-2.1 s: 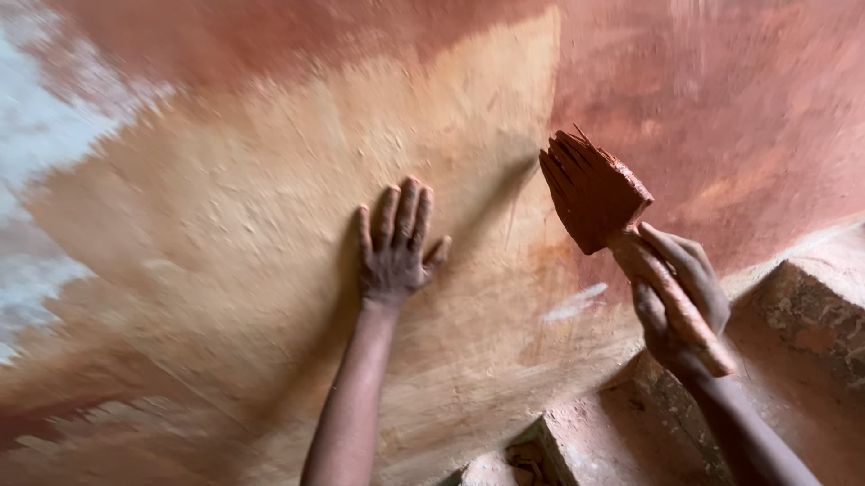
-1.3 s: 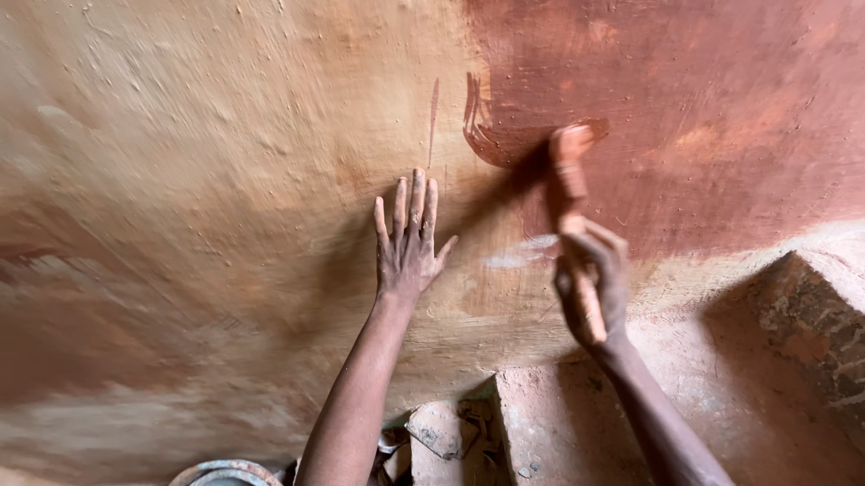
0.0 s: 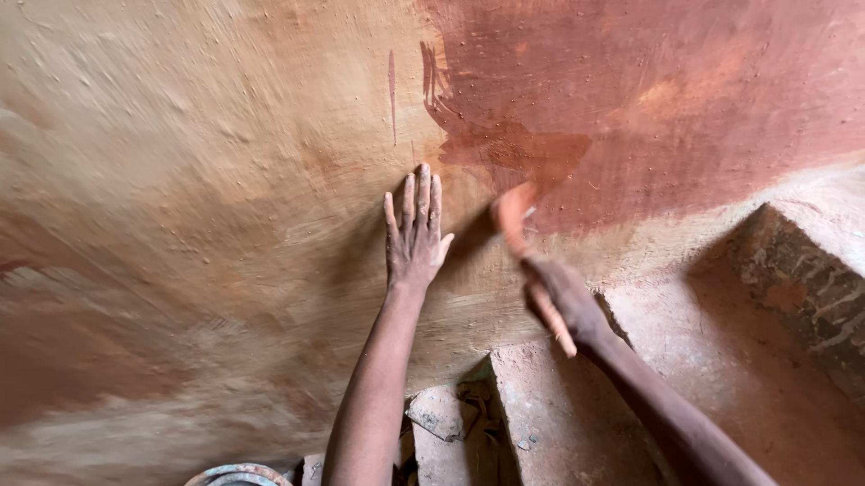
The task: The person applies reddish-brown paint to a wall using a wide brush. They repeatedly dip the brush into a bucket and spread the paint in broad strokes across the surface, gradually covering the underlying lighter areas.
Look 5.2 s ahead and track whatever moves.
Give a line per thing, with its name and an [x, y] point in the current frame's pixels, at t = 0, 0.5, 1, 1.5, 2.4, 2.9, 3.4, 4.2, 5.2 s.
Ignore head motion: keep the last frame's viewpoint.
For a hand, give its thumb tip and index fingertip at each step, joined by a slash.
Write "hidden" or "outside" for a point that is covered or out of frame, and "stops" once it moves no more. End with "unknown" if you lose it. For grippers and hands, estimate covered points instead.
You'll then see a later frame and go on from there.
wide paint-covered brush: [523, 252] [608, 224] [554, 226] [497, 274] [514, 257] [582, 193] [594, 184] [546, 207] [505, 247]
left hand: [452, 240]/[434, 177] [443, 257]/[430, 198] [423, 242]/[427, 198] [411, 239]/[425, 194] [408, 205]/[440, 146] [422, 209]/[442, 159] [439, 248]/[449, 161] [432, 253]/[447, 172] [428, 239]/[438, 166]
right hand: [526, 287]/[526, 264] [592, 242]/[599, 214] [554, 251]/[559, 226] [510, 298]/[493, 269] [535, 284]/[514, 258] [594, 226]/[601, 201] [586, 194]/[593, 175] [539, 240]/[542, 216] [503, 238]/[486, 208]

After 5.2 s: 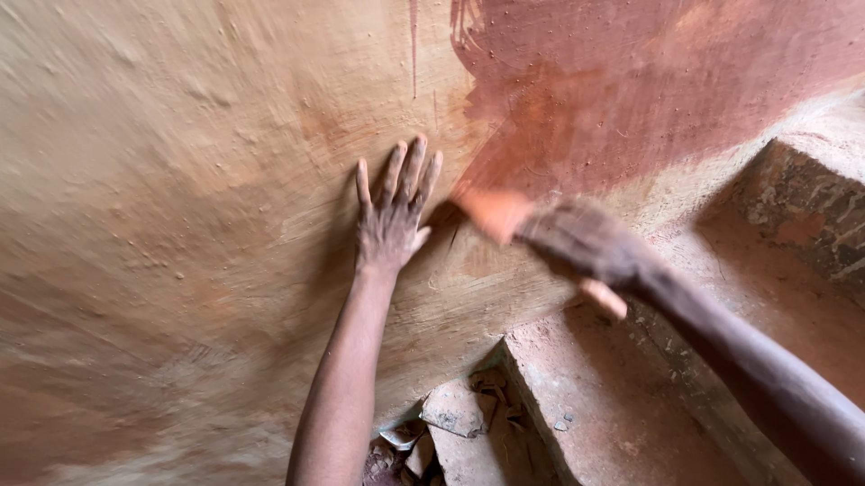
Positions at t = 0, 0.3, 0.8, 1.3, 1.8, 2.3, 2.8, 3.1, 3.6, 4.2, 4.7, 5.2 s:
wide paint-covered brush: [527, 234] [598, 152] [572, 164] [533, 242] outside [480, 165] [414, 41] outside outside outside [364, 20] [400, 128]
left hand: [429, 240]/[434, 157] [453, 179]/[435, 120] [434, 150]/[426, 104] [433, 148]/[425, 104] [330, 48]/outside outside outside outside outside outside [233, 24]/outside [229, 16]/outside
right hand: [522, 224]/[500, 193] [542, 213]/[525, 171] [571, 200]/[567, 165] [570, 269]/[536, 238] outside [537, 164]/[443, 131] [447, 136]/[383, 70] outside [375, 8]/outside [388, 18]/outside [396, 86]/[316, 41] [442, 191]/[360, 141]

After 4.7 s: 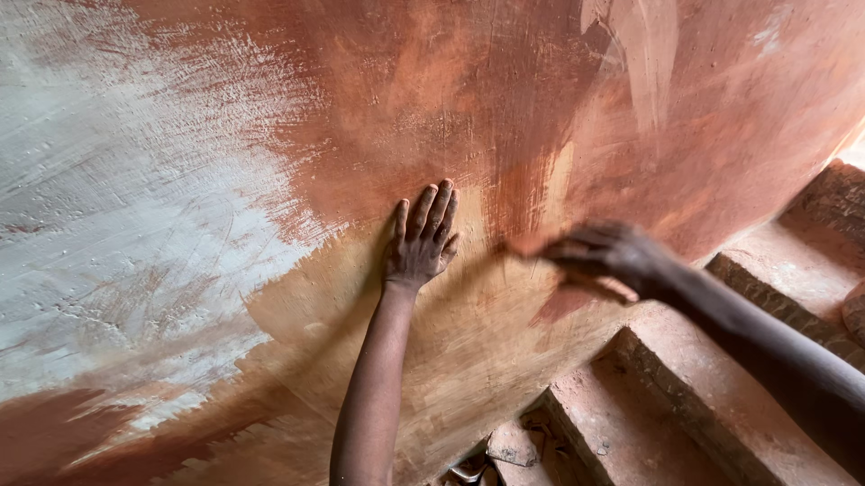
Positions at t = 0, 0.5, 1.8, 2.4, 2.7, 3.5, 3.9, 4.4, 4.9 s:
wide paint-covered brush: [554, 259] [549, 285] [562, 277] [567, 277] [617, 182] [590, 196] [582, 232] [536, 293] [553, 182]
left hand: [464, 234]/[456, 192] [462, 231]/[457, 192] [463, 233]/[458, 194] [463, 230]/[458, 192] [463, 229]/[458, 191] [476, 245]/[446, 191] [459, 250]/[454, 194] [428, 280]/[419, 184] [428, 282]/[426, 184]
right hand: [564, 281]/[539, 269] [569, 313]/[534, 293] [578, 301]/[553, 286] [586, 297]/[560, 280] [604, 216]/[610, 181] [600, 240]/[586, 207] [598, 257]/[578, 252] [546, 320]/[521, 307] [553, 203]/[563, 204]

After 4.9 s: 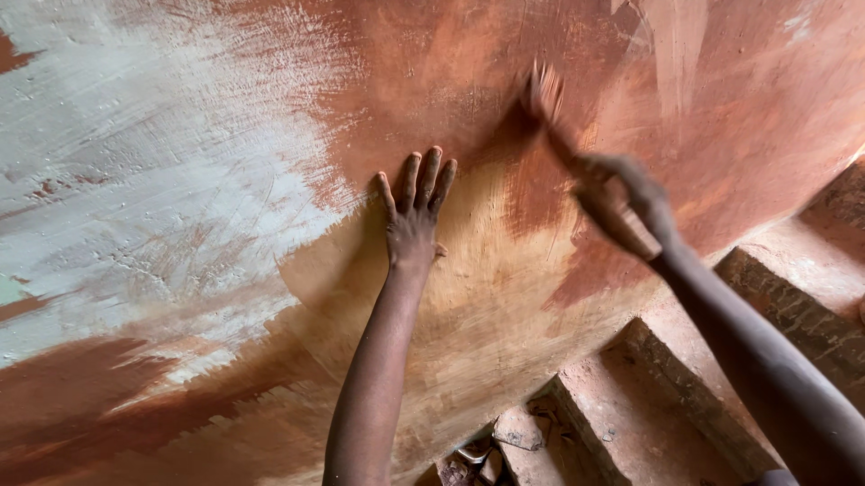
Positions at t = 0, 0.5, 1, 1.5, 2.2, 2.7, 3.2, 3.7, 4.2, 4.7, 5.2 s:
wide paint-covered brush: [573, 162] [582, 178] [578, 220] [534, 248] [596, 228] [508, 262] [539, 238] [547, 243] [572, 212] [614, 180] [591, 181]
right hand: [573, 182]/[581, 186] [589, 202]/[588, 183] [587, 226]/[586, 219] [528, 269]/[538, 250] [609, 229]/[608, 214] [517, 277]/[511, 252] [567, 252]/[560, 233] [538, 252]/[530, 236] [549, 248]/[556, 231] [598, 196]/[629, 169] [605, 198]/[591, 178]

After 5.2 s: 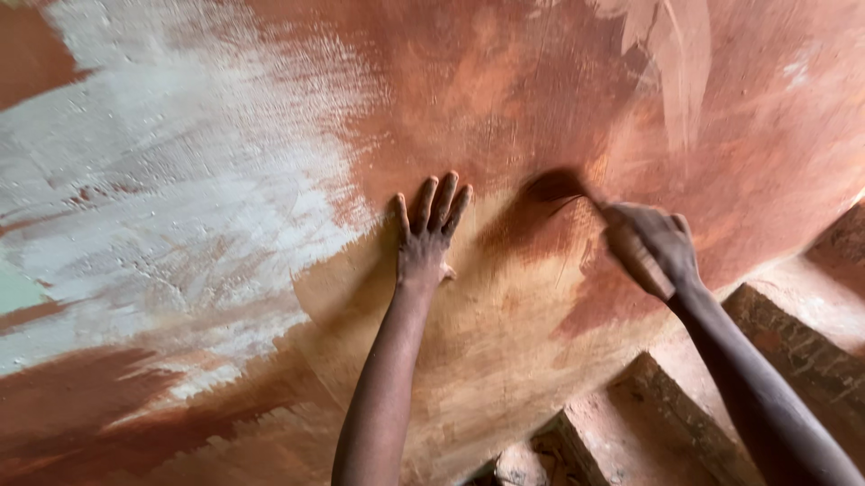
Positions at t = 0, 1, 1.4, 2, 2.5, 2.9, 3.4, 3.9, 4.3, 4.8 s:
wide paint-covered brush: [601, 212] [609, 203] [574, 284] [584, 298] [855, 238] outside outside outside outside outside
left hand: [454, 284]/[462, 190] [457, 280]/[459, 192] [497, 211]/[499, 167] [506, 194]/[507, 151] [594, 238]/[591, 186] [840, 336]/outside outside outside outside [737, 222]/[730, 180]
right hand: [615, 230]/[601, 210] [617, 220]/[604, 196] [591, 288]/[569, 272] [612, 313]/[581, 285] outside outside outside outside outside outside

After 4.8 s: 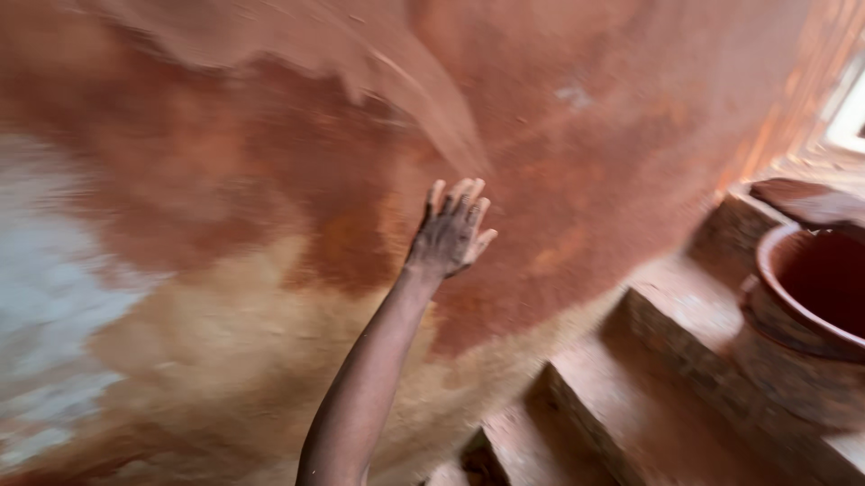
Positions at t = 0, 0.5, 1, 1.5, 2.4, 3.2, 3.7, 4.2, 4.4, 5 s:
wide paint-covered brush: [831, 208] [457, 102] [422, 140] [453, 202] [420, 240] [465, 255] [409, 281] [467, 227] [458, 226] [375, 312]
left hand: [494, 233]/[482, 196] [286, 198]/[236, 137] [327, 237]/[284, 184] [348, 236]/[303, 190] [347, 235]/[306, 194] [354, 241]/[308, 192] [318, 259]/[293, 217] [301, 255]/[285, 221] stops
right hand: [839, 218]/[825, 222] [535, 93]/[535, 87] [470, 151]/[478, 142] [463, 216]/[475, 197] [425, 277]/[400, 248] [465, 272]/[461, 250] [411, 318]/[408, 286] [467, 251]/[464, 246] [444, 244]/[445, 236] [386, 329]/[360, 333]

